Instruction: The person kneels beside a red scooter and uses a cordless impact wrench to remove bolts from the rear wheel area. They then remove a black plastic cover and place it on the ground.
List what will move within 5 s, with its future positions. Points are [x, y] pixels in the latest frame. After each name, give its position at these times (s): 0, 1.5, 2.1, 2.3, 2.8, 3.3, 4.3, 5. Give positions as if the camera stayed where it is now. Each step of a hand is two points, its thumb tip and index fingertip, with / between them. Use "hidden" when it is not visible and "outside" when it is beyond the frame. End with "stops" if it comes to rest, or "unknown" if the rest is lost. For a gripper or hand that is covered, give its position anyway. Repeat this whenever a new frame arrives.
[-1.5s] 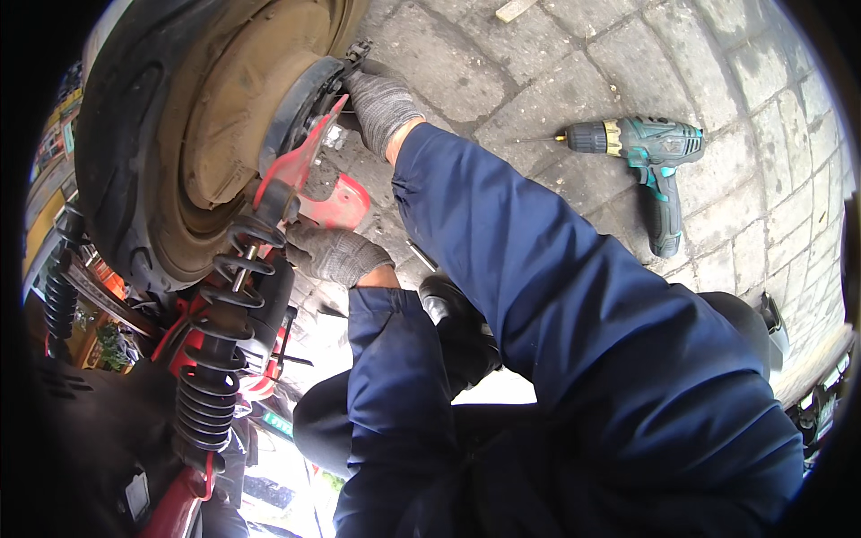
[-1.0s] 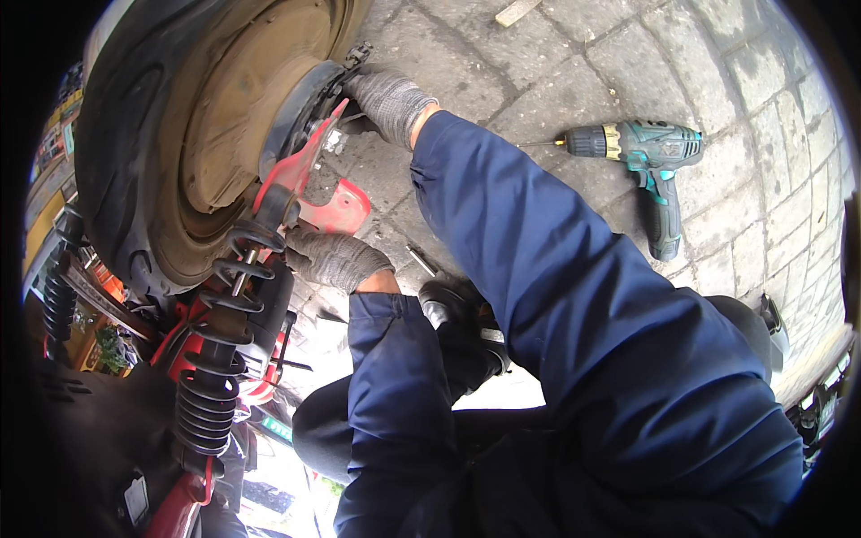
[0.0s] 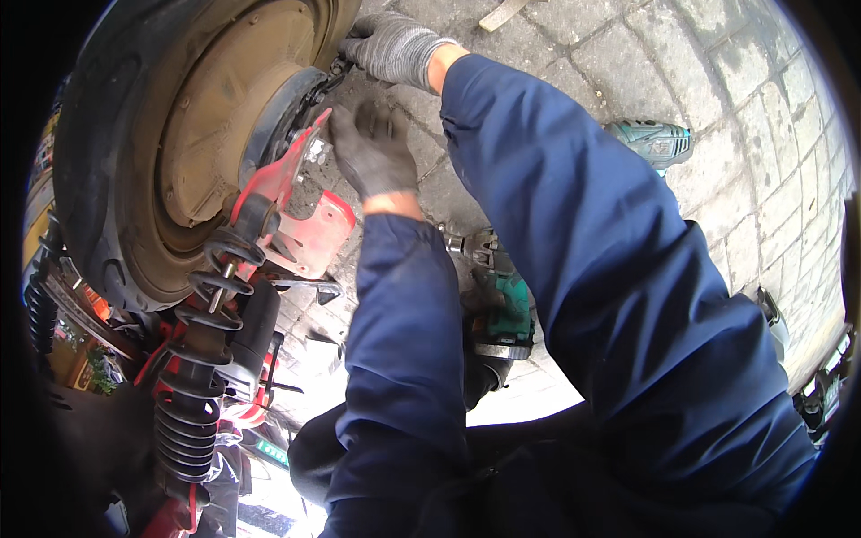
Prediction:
left hand: [342, 113]/[349, 107] [321, 88]/[326, 66] [323, 87]/[329, 67] [323, 91]/[324, 70] [323, 88]/[323, 70] [322, 89]/[326, 69] [327, 89]/[328, 72] [318, 93]/[326, 76]
right hand: [337, 47]/[349, 42] [345, 48]/[352, 50] [344, 74]/[348, 56] [329, 56]/[345, 56] [334, 62]/[338, 62] [342, 47]/[349, 61] [346, 68]/[348, 75] [334, 58]/[348, 60]

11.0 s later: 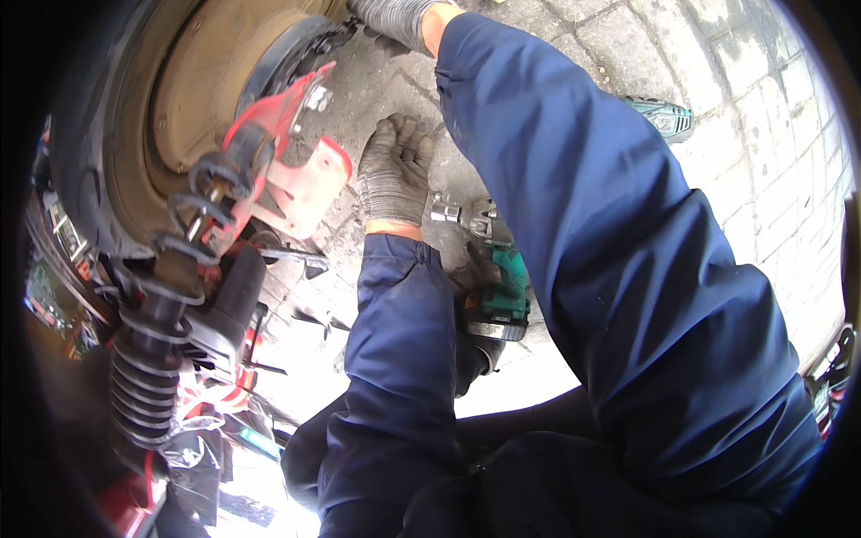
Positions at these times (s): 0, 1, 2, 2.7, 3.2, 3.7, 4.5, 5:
handlebar brake lever: hidden hidden outside [250, 531] [250, 531] hidden hidden hidden
left hand: [379, 122]/[392, 119] [492, 76]/[503, 76] [433, 496]/[423, 429] outside outside unknown
right hand: [350, 22]/[359, 32] outside unknown

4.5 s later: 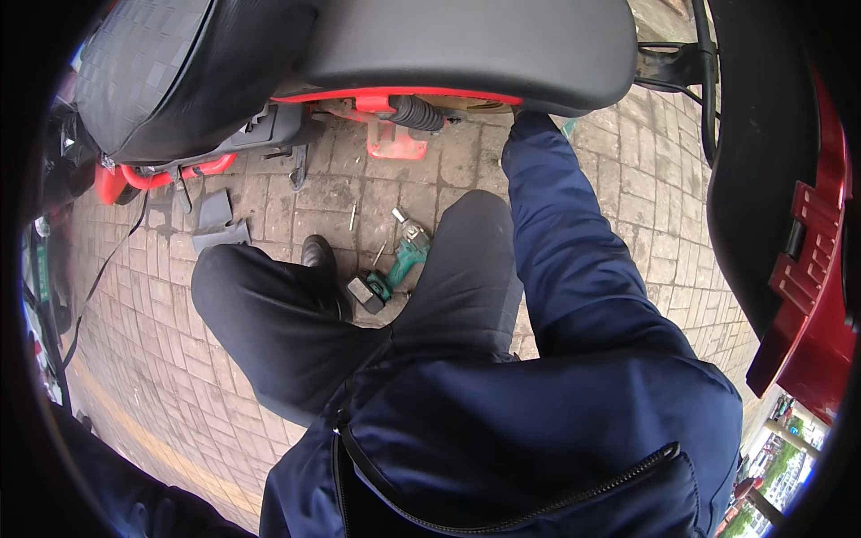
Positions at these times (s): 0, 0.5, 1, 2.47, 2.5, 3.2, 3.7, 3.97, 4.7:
small metal brake adjuster nut: hidden hidden hidden [462, 121] [462, 121] [451, 116] [442, 112] stops

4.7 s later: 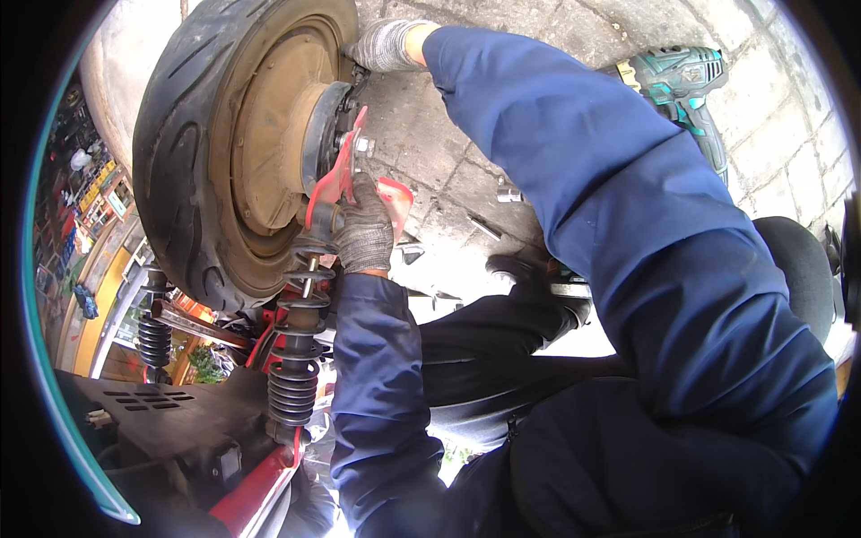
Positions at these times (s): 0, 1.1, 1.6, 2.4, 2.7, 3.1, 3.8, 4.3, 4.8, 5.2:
left hand: [365, 176]/[347, 179] [365, 193]/[350, 176] [364, 183]/[347, 175] [365, 182]/[345, 167] [374, 181]/[355, 169] [370, 185]/[350, 169] stops
right hand: [346, 56]/[356, 51] [359, 93]/[358, 108] [353, 59]/[355, 50] [349, 54]/[354, 55] [349, 73]/[360, 67] [357, 61]/[358, 58] [361, 63]/[361, 56] [359, 59]/[354, 52] stops

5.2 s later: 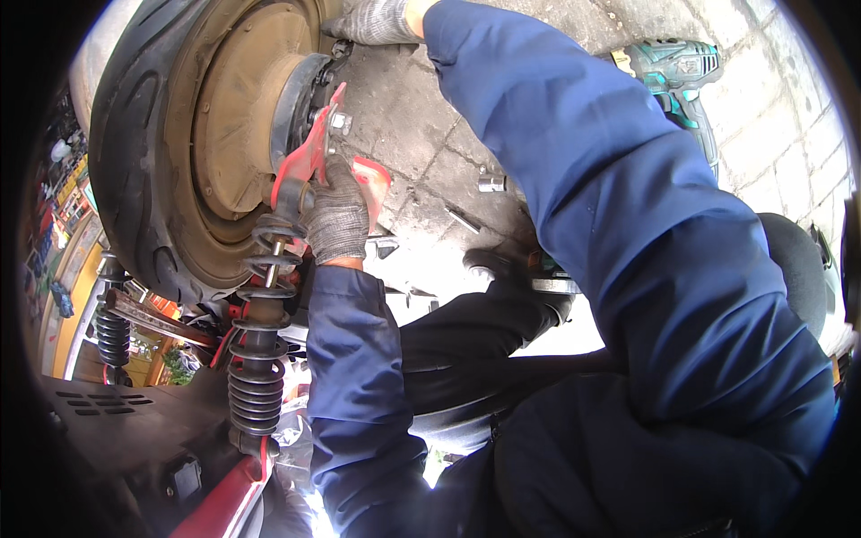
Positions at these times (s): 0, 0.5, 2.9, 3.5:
left hand: [339, 170]/[325, 155] [343, 172]/[326, 150] [339, 250]/[317, 221] [289, 465]/[278, 450]

